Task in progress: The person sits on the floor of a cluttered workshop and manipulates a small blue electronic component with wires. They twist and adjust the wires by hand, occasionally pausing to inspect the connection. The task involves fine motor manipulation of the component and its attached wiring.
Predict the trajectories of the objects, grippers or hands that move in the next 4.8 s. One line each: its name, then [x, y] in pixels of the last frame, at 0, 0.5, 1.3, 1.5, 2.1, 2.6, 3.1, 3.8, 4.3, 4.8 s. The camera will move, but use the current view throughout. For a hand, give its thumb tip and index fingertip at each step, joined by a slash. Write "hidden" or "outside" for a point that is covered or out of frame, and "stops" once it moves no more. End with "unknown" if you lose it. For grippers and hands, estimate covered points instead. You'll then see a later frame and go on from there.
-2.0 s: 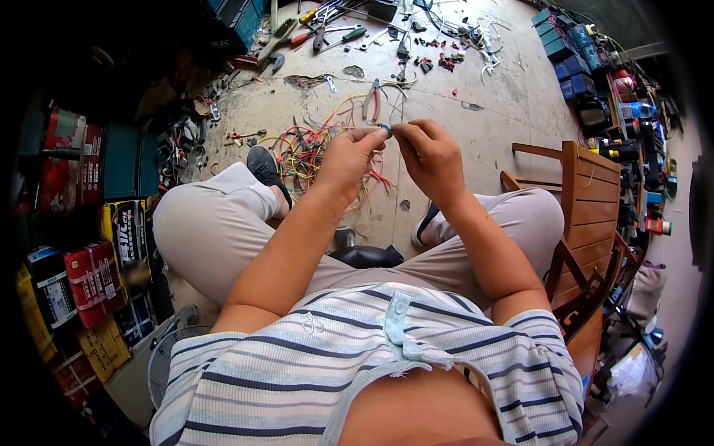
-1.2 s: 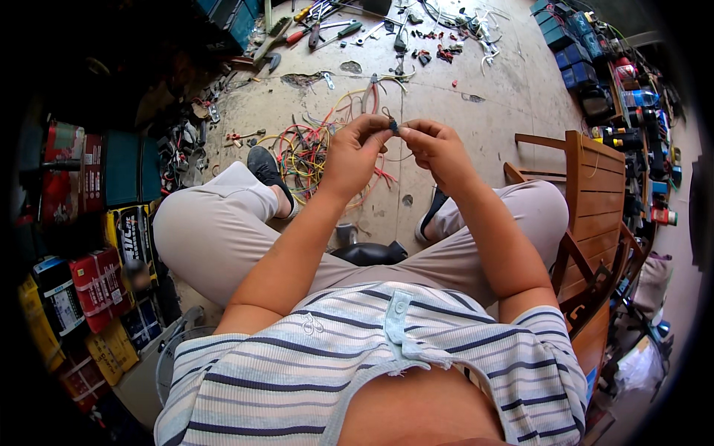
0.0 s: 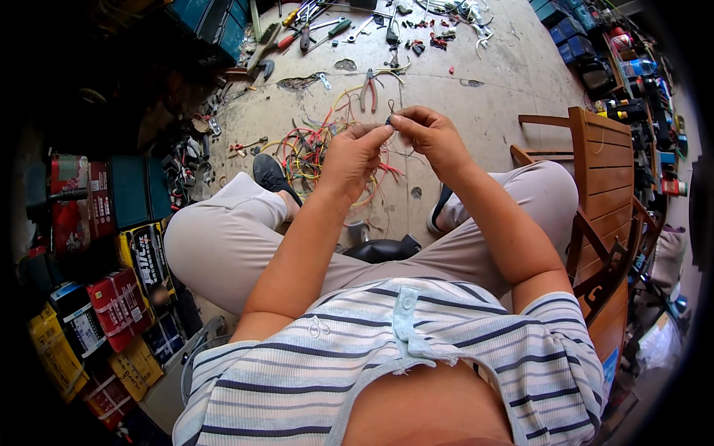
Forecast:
left hand: [387, 129]/[386, 131] [386, 132]/[389, 134] [392, 134]/[392, 137] [390, 132]/[391, 137] [391, 135]/[391, 138] [382, 126]/[384, 129] [380, 126]/[385, 127] [374, 125]/[378, 117] [383, 131]/[383, 121] [379, 122]/[373, 119]

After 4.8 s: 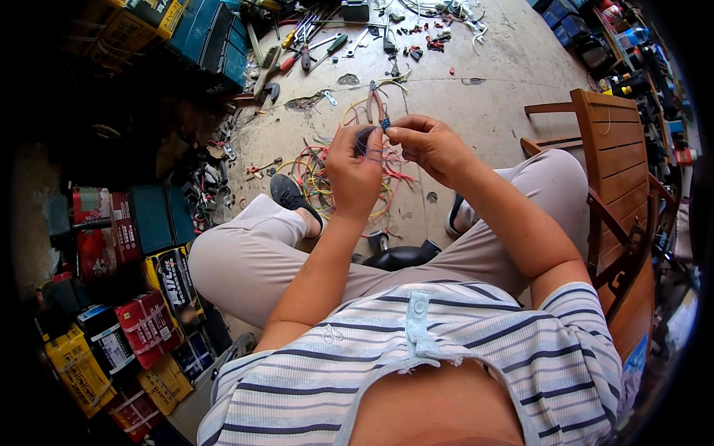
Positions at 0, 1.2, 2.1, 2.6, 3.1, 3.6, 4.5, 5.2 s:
left hand: [379, 133]/[374, 131] [375, 138]/[371, 146] [387, 137]/[386, 132] [382, 134]/[384, 135] [384, 140]/[390, 145] [389, 146]/[389, 148] [376, 136]/[382, 139] [378, 133]/[382, 133]

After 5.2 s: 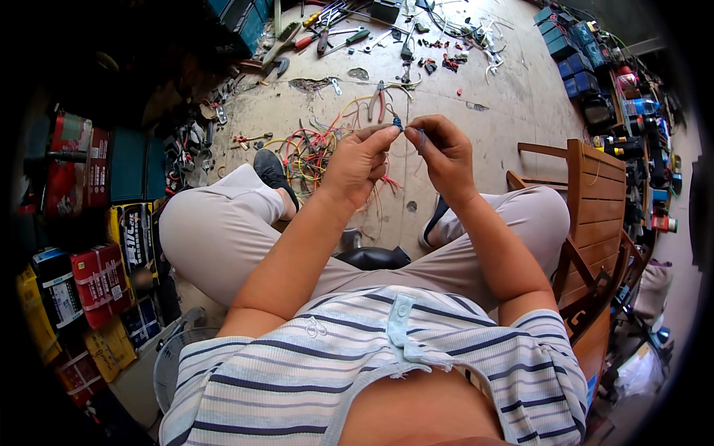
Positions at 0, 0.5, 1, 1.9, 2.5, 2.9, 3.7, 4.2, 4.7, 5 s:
small blue component with thin wires: [397, 123] [406, 127] [413, 142] [393, 126] [398, 131] [398, 131] [397, 134] [397, 127] [401, 139] [401, 142]
left hand: [392, 130]/[394, 131] [401, 136]/[403, 132] [408, 143]/[410, 137] [384, 130]/[387, 134] [393, 136]/[394, 137] [391, 141]/[395, 144] [394, 137]/[392, 134] [396, 139]/[393, 133] [400, 151]/[401, 150] [396, 150]/[396, 153]
right hand: [410, 136]/[412, 129] [421, 123]/[416, 126] [413, 134]/[417, 143] [408, 136]/[415, 124] [406, 141]/[405, 143] stops

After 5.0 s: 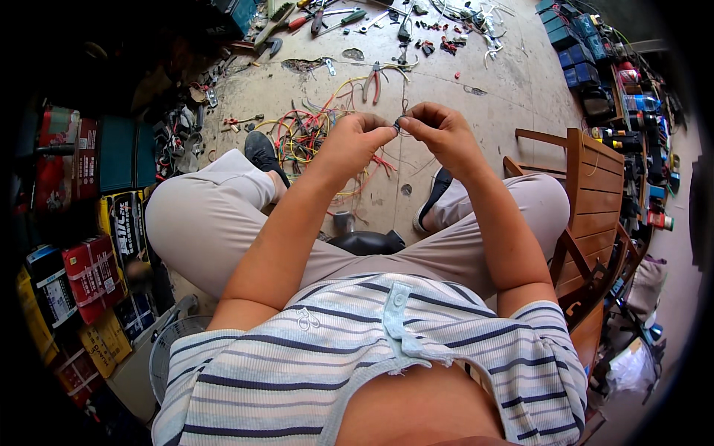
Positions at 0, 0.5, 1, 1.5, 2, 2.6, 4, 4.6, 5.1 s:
left hand: [393, 131]/[392, 134] [389, 125]/[391, 129] [394, 125]/[395, 126] [391, 126]/[391, 129] [390, 122]/[392, 129] [391, 127]/[398, 128] [388, 118]/[384, 116] [385, 114]/[382, 117] [390, 118]/[383, 117]
right hand: [403, 121]/[404, 123] [404, 130]/[402, 129] [410, 127]/[412, 123] [411, 138]/[412, 132] [406, 131]/[409, 129] [409, 126]/[410, 126] [410, 116]/[409, 119] [407, 119]/[407, 119] [406, 124]/[403, 122]

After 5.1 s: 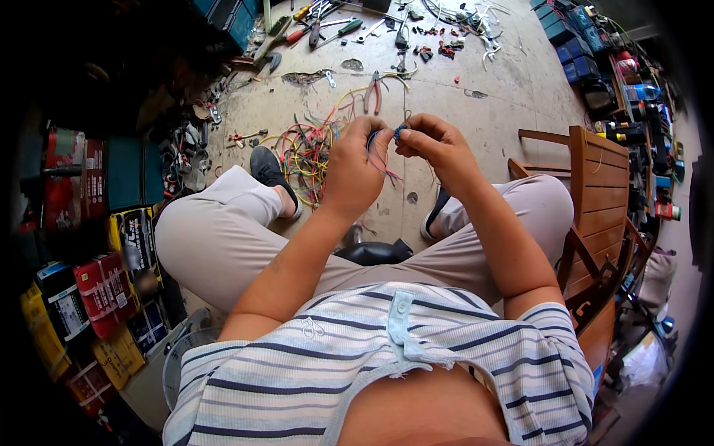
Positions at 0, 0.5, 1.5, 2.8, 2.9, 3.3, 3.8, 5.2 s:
small blue component with thin wires: [399, 132] [401, 135] [417, 128] [395, 127] [394, 127] [398, 129] [382, 125] [396, 132]
left hand: [388, 132]/[381, 131] [390, 133]/[382, 133] [390, 134]/[397, 143] [382, 135]/[389, 140] [382, 135]/[388, 140] [385, 136]/[390, 139] [381, 135]/[381, 136] [384, 139]/[386, 140]
right hand: [404, 136]/[402, 134] [399, 145]/[398, 144] [415, 137]/[419, 142] [396, 148]/[393, 145] [396, 148]/[393, 146] [401, 147]/[398, 148] [401, 148]/[400, 148] [399, 137]/[397, 136]

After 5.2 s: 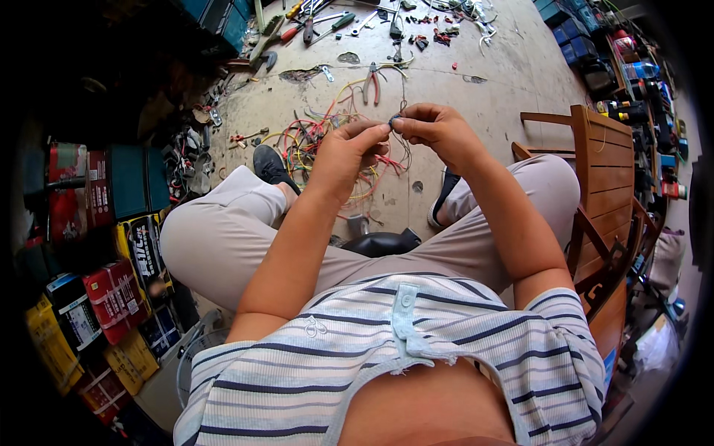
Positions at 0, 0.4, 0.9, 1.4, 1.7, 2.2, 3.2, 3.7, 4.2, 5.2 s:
small blue component with thin wires: [395, 119] [394, 123] [383, 115] [383, 124] [388, 126] [389, 124] [387, 125] [389, 122] [385, 121] [394, 75]
left hand: [383, 127]/[385, 128] [382, 130]/[384, 131] [378, 121]/[380, 125] [388, 134]/[385, 129] [389, 135]/[392, 132] [383, 128]/[383, 129] [383, 131]/[382, 132] [387, 128]/[387, 131] [383, 126]/[381, 128] [395, 79]/[394, 81]
right hand: [398, 123]/[396, 123] [398, 128]/[395, 130] [397, 126]/[392, 127] [392, 124]/[388, 124] [395, 117]/[390, 124] [396, 115]/[390, 124] [395, 118]/[393, 121] [393, 116]/[391, 120] [387, 119]/[387, 126] [400, 74]/[400, 79]

